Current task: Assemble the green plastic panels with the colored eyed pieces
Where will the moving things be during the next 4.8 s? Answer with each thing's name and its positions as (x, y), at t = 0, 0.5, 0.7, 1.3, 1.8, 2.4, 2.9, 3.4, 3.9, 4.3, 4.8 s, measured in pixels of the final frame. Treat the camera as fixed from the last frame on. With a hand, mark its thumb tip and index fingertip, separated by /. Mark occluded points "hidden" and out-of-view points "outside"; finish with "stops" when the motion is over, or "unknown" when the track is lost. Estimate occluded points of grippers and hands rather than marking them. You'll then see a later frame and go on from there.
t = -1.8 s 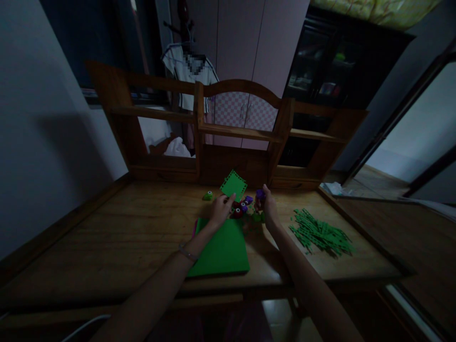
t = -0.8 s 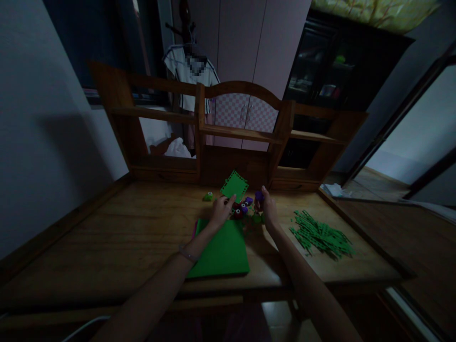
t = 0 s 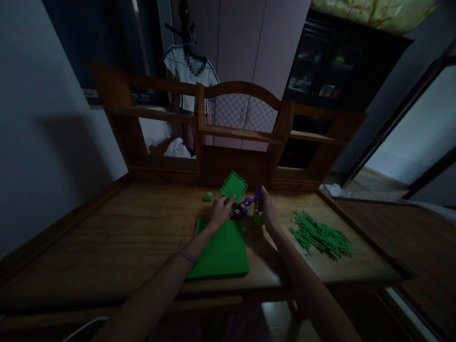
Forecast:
purple eyed piece: (258, 198) (256, 198) (254, 198) (252, 199) (252, 200) (251, 203) stops
right hand: (264, 190)/(257, 203) (256, 194)/(254, 193) (253, 195)/(255, 192) (248, 199)/(250, 196) (248, 201)/(249, 196) (246, 206)/(245, 201) (247, 204)/(247, 201) (248, 203)/(249, 204) stops

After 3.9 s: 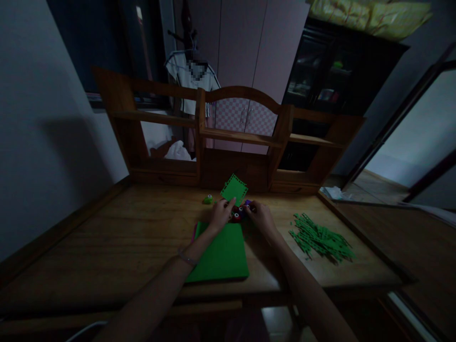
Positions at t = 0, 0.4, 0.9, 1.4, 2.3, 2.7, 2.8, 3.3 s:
lime green eyed piece: (256, 222) (256, 222) (256, 222) (256, 222) (258, 222) (253, 209) (253, 207) (248, 192)
right hand: (246, 207)/(247, 207) (246, 207)/(246, 206) (246, 207)/(247, 208) (272, 194)/(270, 194) (260, 218)/(261, 214) (262, 223)/(257, 217) (261, 222)/(256, 217) (249, 200)/(250, 195)

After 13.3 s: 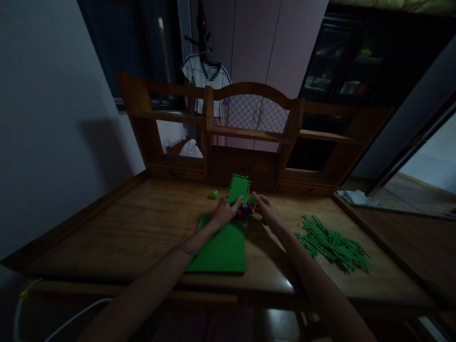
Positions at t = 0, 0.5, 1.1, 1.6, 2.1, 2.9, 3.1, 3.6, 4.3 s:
right hand: (255, 195)/(253, 203) (254, 196)/(252, 202) (251, 199)/(250, 204) (248, 203)/(248, 206) (246, 206)/(246, 205) stops

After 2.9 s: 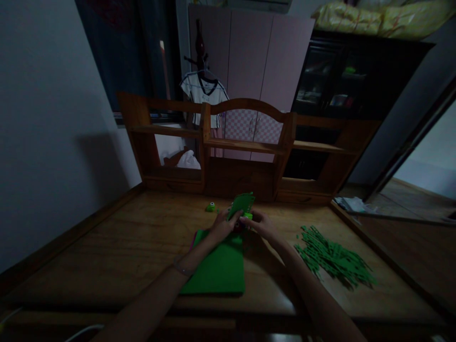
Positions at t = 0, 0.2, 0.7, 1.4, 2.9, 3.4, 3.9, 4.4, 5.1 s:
green notched plastic panel: (242, 204) (242, 204) (241, 206) (242, 205) (233, 199) stops
lime green eyed piece: (248, 217) (248, 217) (248, 217) (249, 218) (254, 210) stops
right hand: (243, 219)/(241, 215) (243, 219)/(241, 215) (243, 220)/(241, 214) (244, 218)/(242, 216) (259, 203)/(250, 215) (262, 200)/(250, 211) stops

